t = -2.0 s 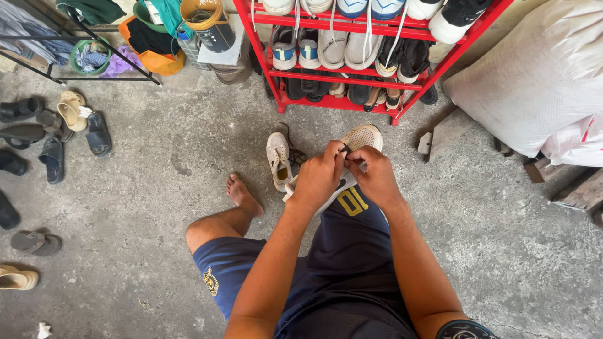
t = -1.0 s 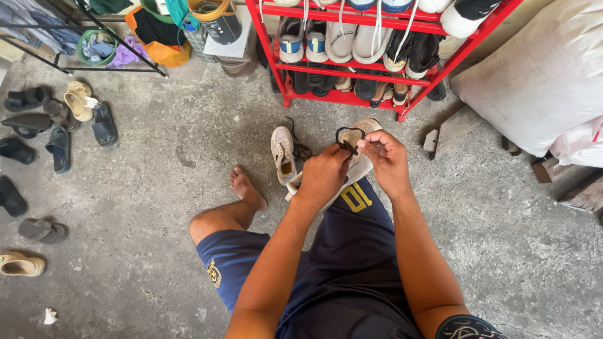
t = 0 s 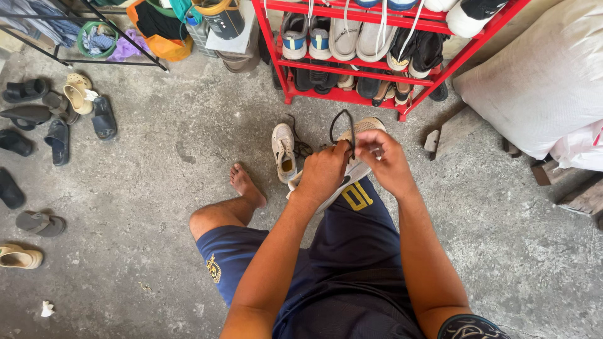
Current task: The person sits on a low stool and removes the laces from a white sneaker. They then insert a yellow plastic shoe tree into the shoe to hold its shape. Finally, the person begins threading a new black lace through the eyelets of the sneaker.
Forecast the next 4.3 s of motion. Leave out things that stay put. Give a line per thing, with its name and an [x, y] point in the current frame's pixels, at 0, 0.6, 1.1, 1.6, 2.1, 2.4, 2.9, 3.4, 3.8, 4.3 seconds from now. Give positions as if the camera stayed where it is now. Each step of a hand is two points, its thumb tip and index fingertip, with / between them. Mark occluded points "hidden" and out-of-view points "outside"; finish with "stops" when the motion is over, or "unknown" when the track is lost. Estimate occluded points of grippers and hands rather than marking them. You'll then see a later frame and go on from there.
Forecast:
black shoelace: [345, 132] [348, 139] [342, 136] [350, 137] [351, 143] [347, 142] [344, 142] [348, 142] [349, 145] [352, 136]
right hand: [357, 151]/[357, 141] [365, 143]/[366, 143] [350, 160]/[353, 154] [372, 138]/[381, 120] [350, 156]/[360, 155] [354, 153]/[358, 153] [362, 150]/[357, 148] [354, 150]/[355, 151] [353, 158]/[354, 151] [364, 143]/[364, 144]

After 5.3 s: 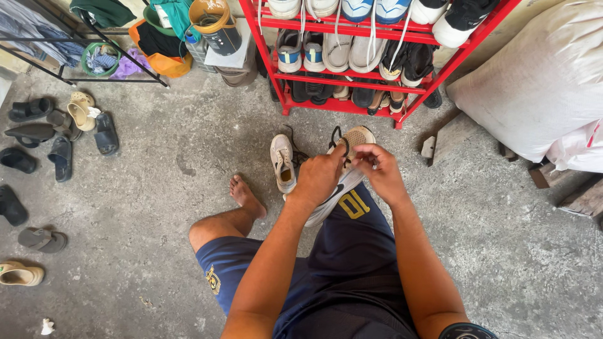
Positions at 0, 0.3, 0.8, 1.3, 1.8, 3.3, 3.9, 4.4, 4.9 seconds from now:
white sneaker with black swoosh: [341, 176] [341, 176] [341, 175] [341, 171] [339, 174] [332, 189] stops
left hand: [343, 160]/[342, 151] [347, 160]/[344, 155] [341, 156]/[338, 144] [347, 164]/[346, 160] [344, 159]/[343, 151] [336, 155]/[334, 151] [336, 152]/[333, 146] [324, 159]/[327, 155] [338, 157]/[333, 157]
right hand: [354, 163]/[353, 151] [351, 164]/[352, 160] [352, 165]/[354, 154] [357, 153]/[357, 152] [353, 159]/[353, 155] [345, 151]/[349, 149] [339, 158]/[340, 149] [333, 155]/[336, 151] [339, 149]/[343, 146]

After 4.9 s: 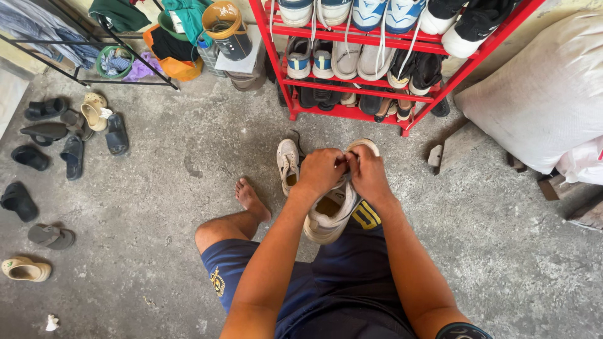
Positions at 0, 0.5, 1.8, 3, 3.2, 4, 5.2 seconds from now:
black shoelace: [346, 161] [352, 161] [346, 147] [357, 138] [358, 135] [346, 131] [348, 141]
left hand: [346, 163]/[341, 164] [343, 155]/[338, 149] [338, 147]/[334, 138] [344, 151]/[340, 146] [348, 159]/[346, 154] [343, 143]/[340, 135] [345, 154]/[346, 145]

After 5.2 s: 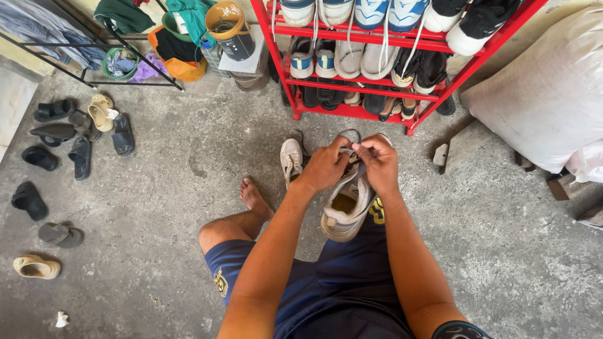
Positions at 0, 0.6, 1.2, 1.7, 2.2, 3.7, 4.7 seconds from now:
white sneaker with black swoosh: [351, 192] [353, 194] [360, 196] [359, 198] [360, 200] [321, 168] [287, 181]
black shoelace: [350, 140] [344, 145] [360, 146] [345, 144] [358, 152] [321, 162] [329, 160]
left hand: [347, 154]/[348, 144] [349, 150]/[345, 145] [364, 166]/[364, 162] [351, 152]/[349, 154] [374, 184]/[361, 169] [333, 181]/[327, 173] [288, 182]/[286, 180]
right hand: [353, 147]/[358, 149] [350, 156]/[355, 153] [358, 141]/[360, 148] [357, 156]/[359, 151] [365, 147]/[364, 142] [336, 165]/[334, 165] [392, 132]/[389, 131]

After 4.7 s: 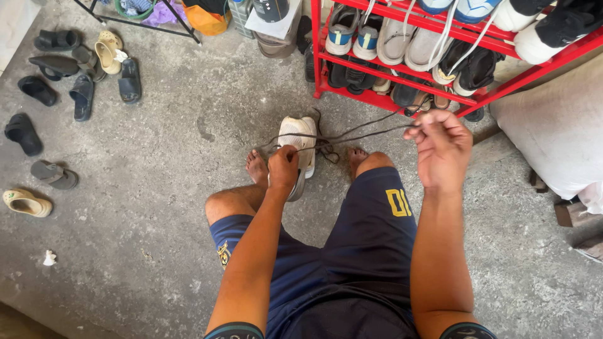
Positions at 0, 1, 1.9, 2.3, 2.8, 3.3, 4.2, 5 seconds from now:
white sneaker with black swoosh: [295, 151] [305, 141] [310, 141] [312, 145] [300, 148] [302, 145] [286, 159] [268, 105]
black shoelace: [353, 135] [324, 150] [313, 150] [313, 151] [325, 166] [317, 159] [334, 159] [334, 159]
left hand: [296, 153]/[294, 150] [307, 151]/[307, 146] [313, 153]/[311, 148] [318, 157]/[316, 152] [296, 151]/[296, 147] [304, 157]/[297, 154] [292, 168]/[284, 170] [297, 130]/[291, 131]
right hand: [429, 116]/[427, 114] [353, 145]/[351, 146] [319, 160]/[322, 150] [323, 162]/[327, 161] [347, 162]/[349, 167] [323, 163]/[325, 153] [339, 130]/[341, 130] [309, 151]/[314, 137]

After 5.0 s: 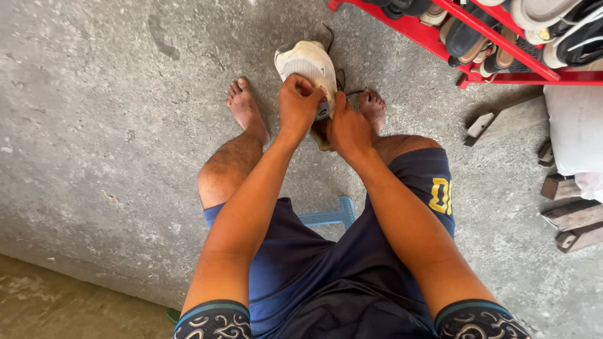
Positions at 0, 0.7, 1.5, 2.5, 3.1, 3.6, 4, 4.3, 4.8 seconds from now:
white sneaker with black swoosh: [310, 85] [334, 85] [315, 59] [290, 58] [268, 50] [280, 48] [267, 31] [272, 11] outside
white sneaker with black swoosh: [315, 68] [315, 68] [304, 64] [238, 45] stops
left hand: [322, 89]/[311, 88] [313, 93]/[296, 74] [315, 88]/[298, 70] [308, 79]/[290, 67] [301, 79]/[287, 68] [287, 76]/[277, 67] [293, 71]/[268, 62] [307, 41]/[260, 22] [326, 57]/[298, 16]
right hand: [331, 119]/[342, 98] [351, 113]/[348, 110] [305, 104]/[305, 96] [291, 101]/[302, 99] [326, 136]/[333, 132] [303, 105]/[305, 92] [301, 91]/[303, 81] [311, 81]/[318, 68] [326, 74]/[334, 58]

